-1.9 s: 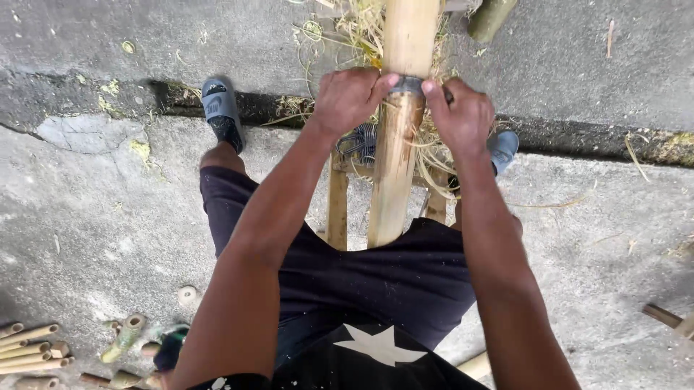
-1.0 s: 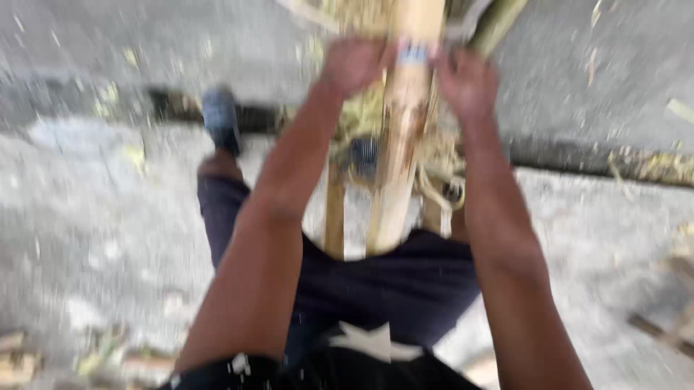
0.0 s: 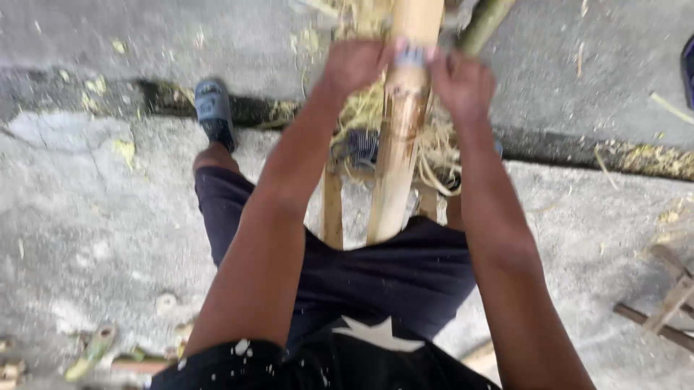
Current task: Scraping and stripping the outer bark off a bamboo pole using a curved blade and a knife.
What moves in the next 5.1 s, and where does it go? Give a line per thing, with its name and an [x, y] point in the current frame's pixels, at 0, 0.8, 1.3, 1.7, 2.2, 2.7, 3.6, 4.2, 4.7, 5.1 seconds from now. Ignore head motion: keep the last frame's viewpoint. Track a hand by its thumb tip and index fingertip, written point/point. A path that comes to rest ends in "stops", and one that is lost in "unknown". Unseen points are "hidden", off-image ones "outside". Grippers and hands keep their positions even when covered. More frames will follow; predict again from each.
curved blade knife: [412, 56] [430, 37] [418, 73] [417, 86] [402, 171] [400, 67] [402, 63] [396, 200] [412, 43] [411, 54]
left hand: [398, 65]/[374, 89] [404, 102]/[389, 109] [411, 59]/[385, 73] [406, 79]/[379, 91] [390, 164]/[373, 167] [387, 64]/[364, 84] [389, 60]/[366, 70] [385, 191]/[369, 197] [407, 30]/[376, 52] [403, 53]/[376, 75]
right hand: [435, 55]/[446, 84] [443, 71]/[450, 93] [441, 68]/[452, 90] [432, 86]/[440, 109] [415, 168]/[427, 180] [419, 65]/[434, 89] [421, 63]/[437, 92] [406, 195]/[424, 203] [425, 39]/[432, 67] [425, 66]/[426, 94]

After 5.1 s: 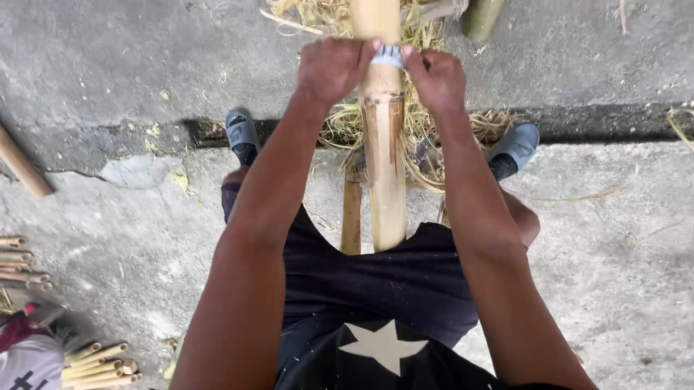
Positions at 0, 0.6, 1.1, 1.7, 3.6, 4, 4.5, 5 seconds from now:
curved blade knife: [389, 55] [390, 59] [394, 197] [394, 40] hidden outside [393, 80] outside
left hand: [376, 59]/[358, 83] [375, 59]/[353, 77] [385, 195]/[368, 201] [383, 28]/[357, 45] unknown
right hand: [406, 64]/[416, 91] [406, 55]/[417, 78] [406, 192]/[423, 198] [407, 32]/[423, 55] unknown

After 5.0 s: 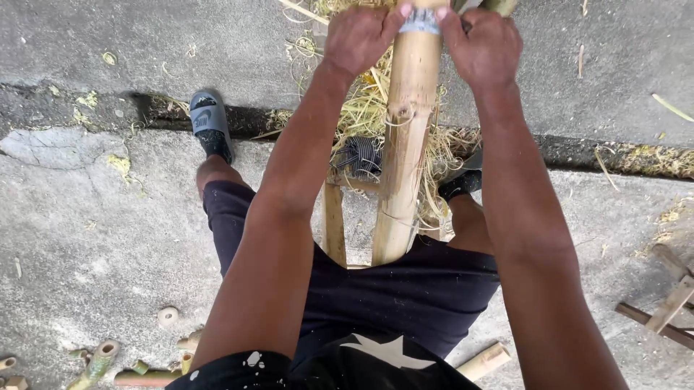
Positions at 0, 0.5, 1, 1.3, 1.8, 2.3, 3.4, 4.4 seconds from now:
curved blade knife: [422, 19] [401, 146] [411, 34] [393, 104] [380, 205] [393, 112] [399, 65] [399, 126]
left hand: [398, 21]/[384, 40] [388, 144]/[368, 159] [403, 27]/[374, 48] [386, 99]/[360, 117] [368, 202]/[351, 211] [384, 110]/[359, 128] [393, 55]/[360, 75] [399, 113]/[368, 120]
right hand: [443, 22]/[459, 48] [415, 147]/[431, 155] [428, 34]/[439, 60] [407, 103]/[420, 123] [393, 202]/[405, 208] [409, 110]/[419, 128] [414, 63]/[410, 89] [413, 118]/[407, 133]

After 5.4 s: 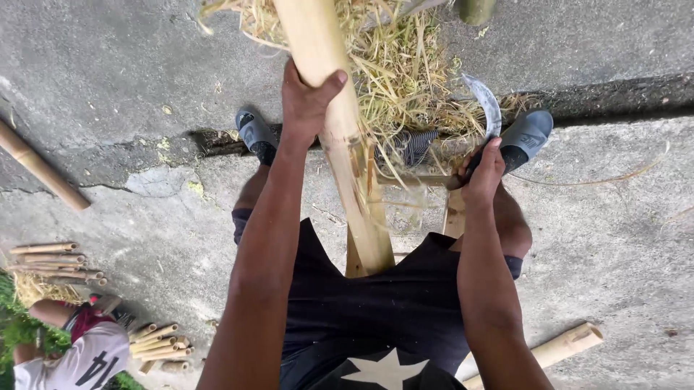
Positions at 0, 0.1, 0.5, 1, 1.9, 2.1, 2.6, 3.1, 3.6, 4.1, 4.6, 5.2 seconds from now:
curved blade knife: [490, 117] [491, 111] [491, 111] [412, 107] [371, 109] [367, 54] [374, 108] [371, 137] [365, 72] [383, 136] [361, 133] [375, 160]
thick pale bamboo pole: [340, 117] [343, 111] [359, 113] stops
left hand: [344, 73]/[312, 51] [343, 68]/[324, 46] [353, 61]/[346, 42] [352, 69]/[321, 43] [357, 108]/[344, 115] [353, 82]/[341, 97] [353, 105]/[343, 109] [352, 141]/[343, 150] [346, 68]/[335, 75] [361, 145]/[357, 144] [348, 136]/[334, 147] [357, 162]/[353, 163]
right hand: [502, 137]/[478, 151] [502, 139]/[476, 152] [500, 135]/[478, 148] [448, 120]/[446, 135] [383, 109]/[401, 127] [387, 115]/[407, 137] [390, 108]/[403, 125] [390, 139]/[409, 151] [384, 69]/[407, 80] [401, 140]/[409, 147] [375, 136]/[397, 146] [387, 163]/[402, 165]

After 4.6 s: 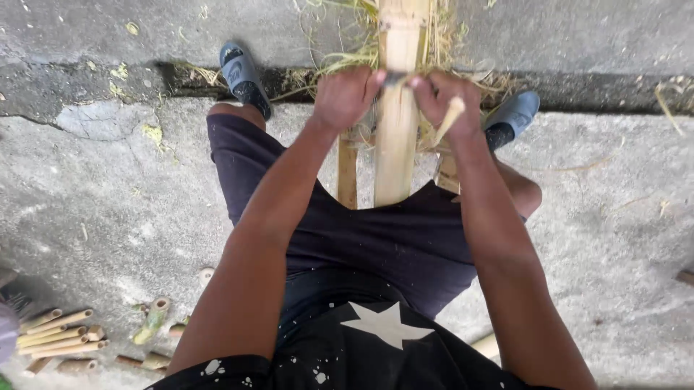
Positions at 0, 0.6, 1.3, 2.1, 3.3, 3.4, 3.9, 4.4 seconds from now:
curved blade knife: [397, 79] [407, 109] [423, 23] [411, 89] [417, 45] [415, 79] [419, 38] [421, 9]
left hand: [386, 79]/[363, 92] [392, 105]/[380, 112] [413, 9]/[394, 18] [404, 86]/[386, 91] [404, 38]/[387, 49] [404, 69]/[389, 77] [408, 32]/[386, 35] [412, 9]/[386, 19]
right hand: [413, 83]/[428, 100] [422, 110]/[429, 121] [436, 21]/[445, 41] [426, 92]/[435, 112] [433, 52]/[431, 70] [431, 80]/[435, 98] [437, 35]/[437, 55] [433, 15]/[431, 37]

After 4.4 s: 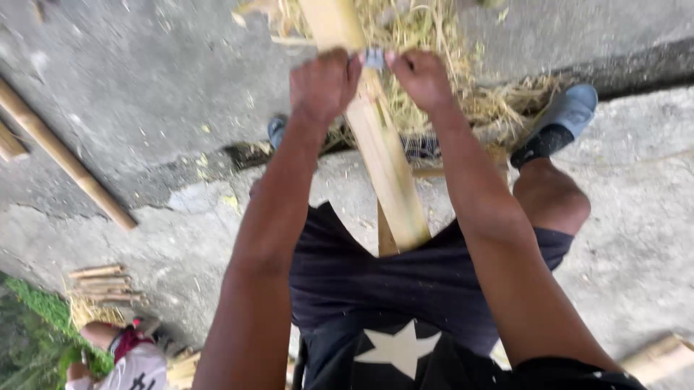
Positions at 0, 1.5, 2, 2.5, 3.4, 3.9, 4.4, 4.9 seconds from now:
curved blade knife: [374, 58] [372, 79] [390, 161] [368, 100] [337, 72] [370, 162] [356, 132] [311, 41]
left hand: [361, 65]/[342, 78] [353, 79]/[338, 96] [373, 163]/[359, 171] [347, 102]/[337, 111] [315, 76]/[310, 83] [352, 165]/[344, 172] [334, 138]/[334, 142] [287, 49]/[290, 60]
right hand: [388, 59]/[398, 75] [383, 80]/[390, 99] [402, 153]/[415, 161] [384, 94]/[402, 105] [351, 70]/[384, 77] [383, 158]/[412, 163] [373, 126]/[403, 135] [320, 35]/[362, 36]

